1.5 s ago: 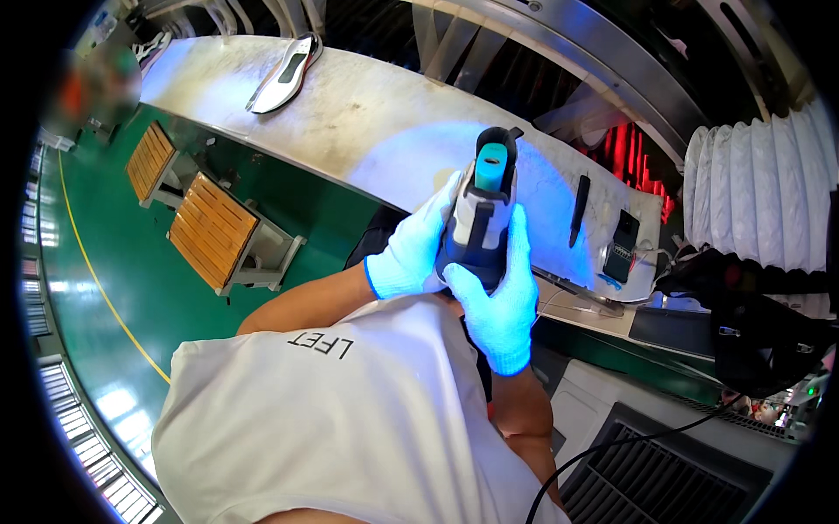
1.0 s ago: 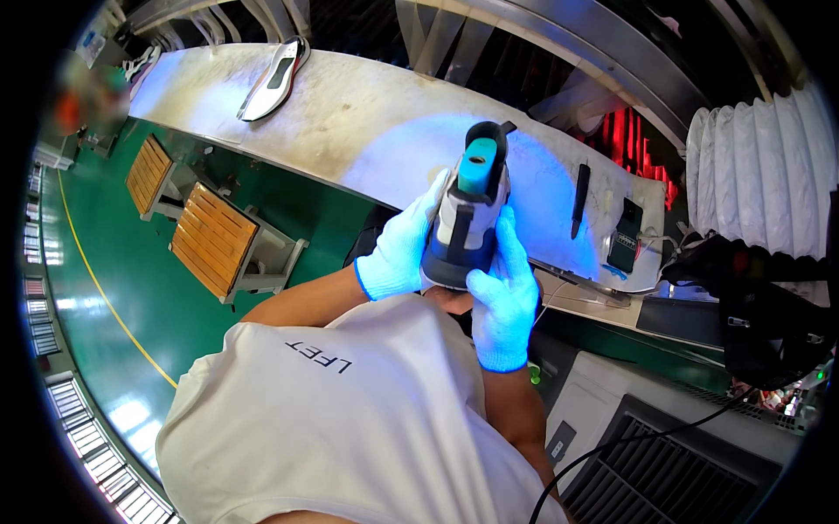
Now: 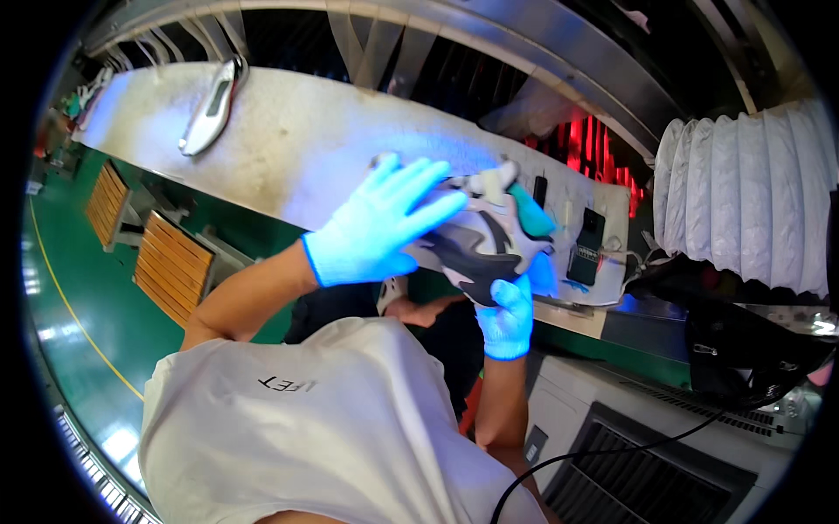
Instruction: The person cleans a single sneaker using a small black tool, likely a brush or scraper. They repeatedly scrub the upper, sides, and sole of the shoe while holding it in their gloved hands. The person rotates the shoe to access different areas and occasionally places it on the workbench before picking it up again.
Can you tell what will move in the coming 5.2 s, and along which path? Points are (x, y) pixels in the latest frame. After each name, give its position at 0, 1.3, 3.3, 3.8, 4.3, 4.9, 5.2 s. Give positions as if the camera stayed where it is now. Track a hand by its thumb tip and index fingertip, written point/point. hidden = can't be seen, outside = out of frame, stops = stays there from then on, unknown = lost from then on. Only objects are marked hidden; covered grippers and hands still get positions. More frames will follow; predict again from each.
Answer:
grey and black sneaker on a green last: (472, 233) (415, 157) hidden hidden hidden hidden hidden
black-handled scraper knife: (540, 193) (483, 226) (513, 212) (529, 211) (519, 208) (525, 230) (525, 230)
black shoe sole with pink tread: hidden hidden hidden hidden hidden (469, 212) (477, 190)
left hand: (414, 251)/(456, 195) (374, 189)/(379, 130) unknown
right hand: (492, 288)/(505, 229) (470, 229)/(485, 217) (495, 207)/(517, 192) (514, 213)/(537, 203) (507, 207)/(520, 194) (411, 280)/(431, 236) (434, 249)/(444, 218)

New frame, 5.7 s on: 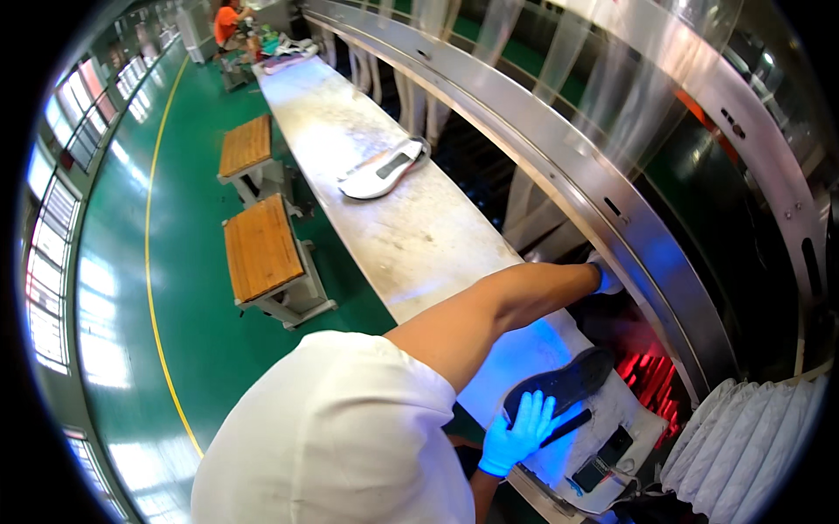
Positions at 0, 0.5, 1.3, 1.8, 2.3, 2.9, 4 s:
black shoe sole with pink tread: (561, 384) (566, 394) (513, 397) (473, 473) (461, 471) (450, 479) hidden
grey laced sneaker upper on a green last: hidden (498, 358) (477, 361) (514, 410) (497, 421) (486, 427) (488, 425)
left hand: (625, 275)/(625, 271) (463, 396)/(470, 393) (433, 389)/(453, 389) (496, 434)/(538, 391) (452, 448)/(463, 450) (441, 485)/(425, 462) (424, 453)/(457, 440)
right hand: (505, 409)/(525, 396) (518, 403)/(543, 398) (459, 428)/(497, 430) (487, 481)/(521, 472) (480, 477)/(505, 471) (443, 474)/(464, 486) (409, 450)/(471, 448)

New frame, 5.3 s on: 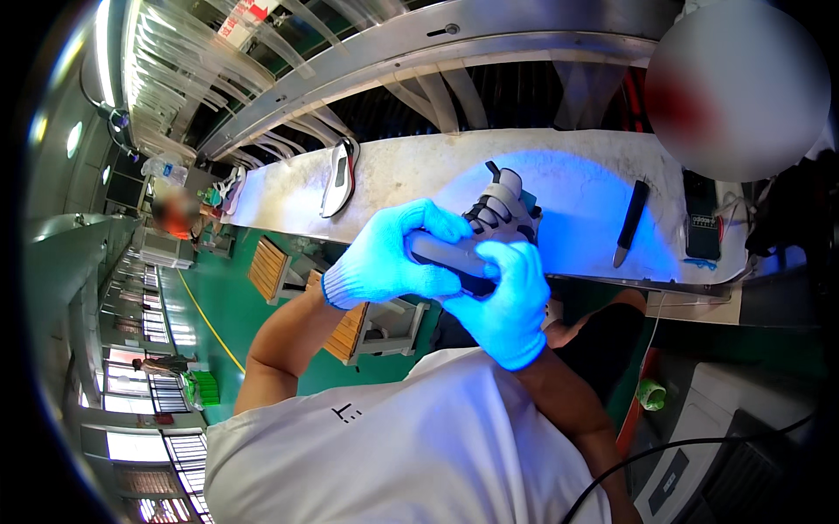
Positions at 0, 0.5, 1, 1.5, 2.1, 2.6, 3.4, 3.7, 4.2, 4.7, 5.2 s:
black shoe sole with pink tread: (459, 275) (480, 289) (478, 278) (470, 275) (469, 261) (463, 254) (462, 257) (457, 255) (446, 256) (431, 246) (452, 268)
grey laced sneaker upper on a green last: (488, 225) (492, 232) (492, 225) (485, 225) (483, 216) (477, 210) (476, 218) (472, 219) (466, 219) (476, 204) (495, 241)
left hand: (452, 291)/(450, 241) (455, 287)/(456, 244) (450, 280)/(451, 236) (446, 277)/(446, 233) (438, 262)/(437, 217) (434, 246)/(445, 193) (425, 259)/(443, 200) (414, 258)/(435, 205) (427, 237)/(431, 190) (475, 250)/(448, 214) (374, 296)/(446, 217)
right hand: (438, 285)/(482, 251) (454, 303)/(496, 270) (458, 294)/(501, 259) (452, 286)/(493, 245) (455, 277)/(499, 232) (453, 273)/(493, 222) (460, 280)/(502, 230) (461, 274)/(500, 230) (452, 270)/(485, 226) (444, 265)/(479, 214) (496, 303)/(537, 247)

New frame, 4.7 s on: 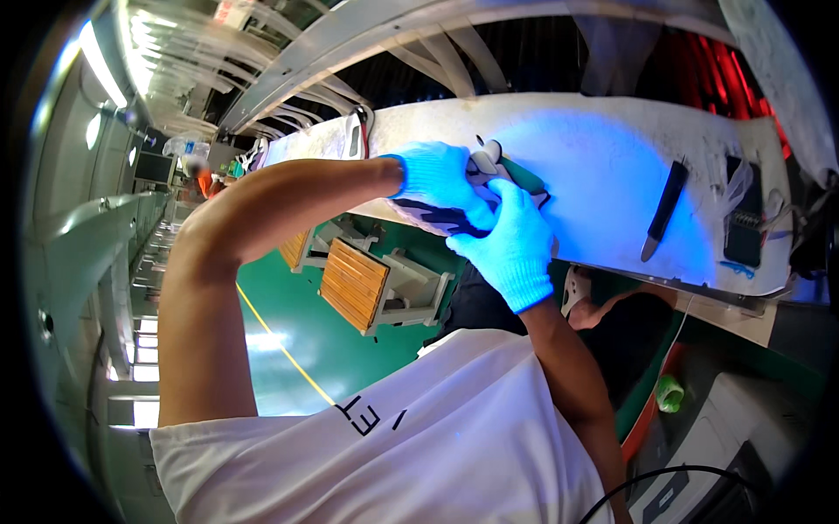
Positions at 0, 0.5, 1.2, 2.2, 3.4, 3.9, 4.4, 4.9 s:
black shoe sole with pink tread: (439, 219) (456, 247) (593, 223) (427, 318) (505, 372) (482, 320) (510, 335) (588, 270)
grey laced sneaker upper on a green last: (490, 173) (505, 218) (560, 171) (454, 246) (512, 260) (511, 265) (528, 243) (537, 191)
left hand: (486, 226)/(461, 183) (356, 279)/(448, 189) (543, 304)/(533, 273) (423, 335)/(422, 303) (506, 390)/(511, 339) (499, 342)/(491, 300) (501, 340)/(513, 298) (578, 292)/(590, 244)
right hand: (453, 240)/(494, 185) (509, 286)/(558, 226) (574, 279)/(586, 252) (434, 343)/(442, 272) (507, 381)/(505, 343) (473, 352)/(471, 299) (539, 350)/(555, 286) (572, 286)/(606, 243)

